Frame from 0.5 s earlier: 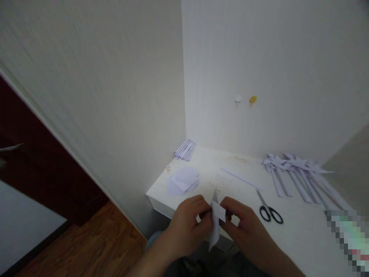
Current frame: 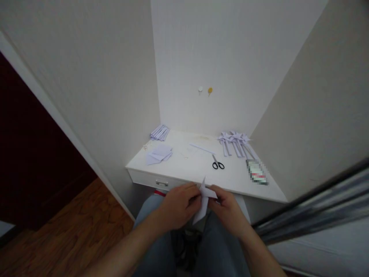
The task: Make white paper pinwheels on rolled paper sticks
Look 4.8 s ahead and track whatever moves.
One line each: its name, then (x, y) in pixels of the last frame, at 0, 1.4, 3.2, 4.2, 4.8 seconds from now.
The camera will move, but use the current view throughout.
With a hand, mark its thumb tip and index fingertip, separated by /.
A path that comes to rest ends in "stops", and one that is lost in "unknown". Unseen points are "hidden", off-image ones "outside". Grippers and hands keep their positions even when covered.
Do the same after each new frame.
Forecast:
white paper pinwheel head: (204, 197) (191, 147) (189, 150) (185, 128) (198, 126)
rolled white paper stick: hidden hidden hidden (163, 132) (178, 139)
left hand: (199, 200)/(200, 206) (187, 148)/(185, 151) unknown
right hand: (205, 201)/(203, 204) (189, 147)/(186, 149) (189, 150)/(185, 153) (186, 128)/(184, 129) (197, 126)/(199, 130)

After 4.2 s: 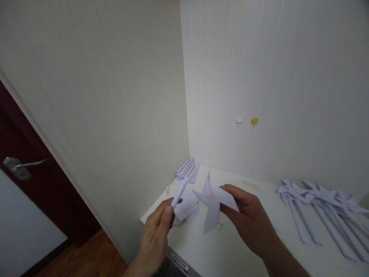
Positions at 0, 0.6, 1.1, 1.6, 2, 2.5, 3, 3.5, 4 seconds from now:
white paper pinwheel head: (213, 200) (240, 216) (238, 220) (231, 235) (225, 225) (207, 209) (203, 245) (197, 262) (207, 255)
rolled white paper stick: (178, 195) (201, 216) (200, 218) (203, 225) (200, 221) (198, 231) (190, 242) (188, 253) (198, 250)
left hand: (172, 206)/(180, 205) (195, 229)/(200, 228) (195, 229)/(198, 222) (195, 227)/(205, 217) (195, 227)/(204, 216) (200, 237)/(207, 234) (184, 249)/(194, 224) (187, 259)/(195, 246) (197, 254)/(204, 244)
right hand: (214, 201)/(211, 202) (238, 217)/(242, 229) (234, 222)/(242, 234) (229, 232)/(237, 243) (229, 226)/(233, 238) (213, 212)/(211, 219) (205, 253)/(207, 265) (200, 268)/outside (207, 260)/(211, 274)

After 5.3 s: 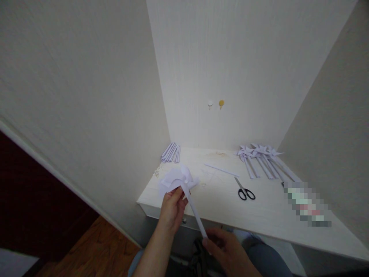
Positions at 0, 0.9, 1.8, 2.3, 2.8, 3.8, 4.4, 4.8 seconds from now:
white paper pinwheel head: (179, 180) (236, 149) hidden hidden hidden hidden hidden hidden
rolled white paper stick: (195, 212) (242, 164) hidden hidden hidden hidden hidden hidden
left hand: (184, 185)/(184, 184) (208, 190)/(208, 192) (210, 191)/(209, 193) (211, 191)/(209, 193) (210, 191)/(209, 194) (182, 174)/(184, 172) (179, 183)/(176, 181) (181, 180)/(178, 179)
right hand: (200, 238)/(198, 242) (244, 175)/(245, 175) unknown

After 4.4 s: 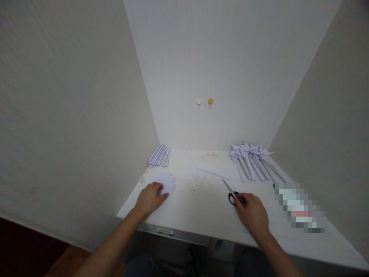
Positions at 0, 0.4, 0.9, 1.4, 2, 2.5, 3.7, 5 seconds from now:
square white paper sheet: (164, 183) (163, 189) (155, 185) (193, 212) (185, 226) (190, 239) (191, 244) (198, 230)
black-handled scissors: (233, 195) (233, 194) (230, 195) (233, 215) stops
left hand: (166, 193)/(163, 190) (168, 189)/(166, 187) (159, 199)/(161, 197) (171, 228)/(177, 224) (175, 206)/(175, 207) (184, 228)/(186, 229) (178, 229)/(179, 229) (186, 230)/(186, 231)
right hand: (236, 197)/(236, 199) (237, 198)/(237, 199) (232, 200)/(233, 197) (216, 225)/(214, 218) (210, 238)/(205, 242) (206, 222)/(206, 224) (203, 231)/(210, 211) (198, 223)/(197, 217)

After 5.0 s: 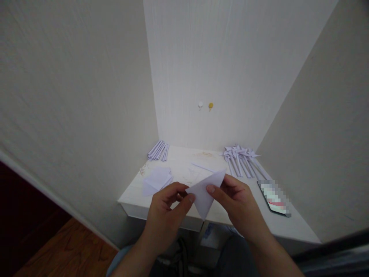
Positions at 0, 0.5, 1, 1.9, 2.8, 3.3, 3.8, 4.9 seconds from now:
square white paper sheet: (204, 192) (199, 186) (200, 195) (196, 191) (189, 179) (190, 181) (201, 199) (205, 202)
left hand: (195, 194)/(193, 196) (191, 189)/(192, 196) (193, 195)/(191, 203) (190, 188)/(190, 195) (185, 180)/(182, 187) (183, 182)/(180, 189) (194, 193)/(187, 204) (194, 196)/(187, 208)
right hand: (205, 186)/(203, 186) (196, 192)/(196, 194) (200, 178)/(200, 184) (197, 185)/(199, 198) (200, 188)/(198, 204) (200, 192)/(201, 203) (201, 180)/(209, 195) (213, 172)/(216, 187)

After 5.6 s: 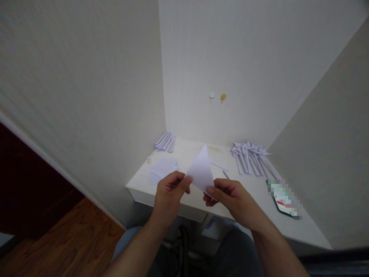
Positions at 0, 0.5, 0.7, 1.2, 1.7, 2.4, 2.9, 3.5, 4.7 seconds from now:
square white paper sheet: (201, 173) (198, 168) (199, 170) (203, 190) (202, 192) (203, 202) (183, 182) (175, 174) (193, 175)
black-handled scissors: (227, 175) (227, 175) (227, 175) (227, 175) (227, 175) (227, 175) (234, 183) (225, 191) (225, 199)
left hand: (193, 176)/(190, 188) (196, 182)/(195, 192) (198, 185)/(198, 191) (203, 190)/(205, 193) (205, 194)/(201, 202) (208, 203)/(208, 207) (189, 184)/(186, 189) (180, 176)/(183, 175) (198, 182)/(197, 187)
right hand: (207, 189)/(206, 198) (214, 176)/(213, 181) (210, 179)/(208, 182) (208, 189)/(209, 194) (211, 186)/(210, 191) (207, 195)/(209, 200) (234, 186)/(236, 188) (225, 190)/(229, 195) (217, 221)/(224, 214)

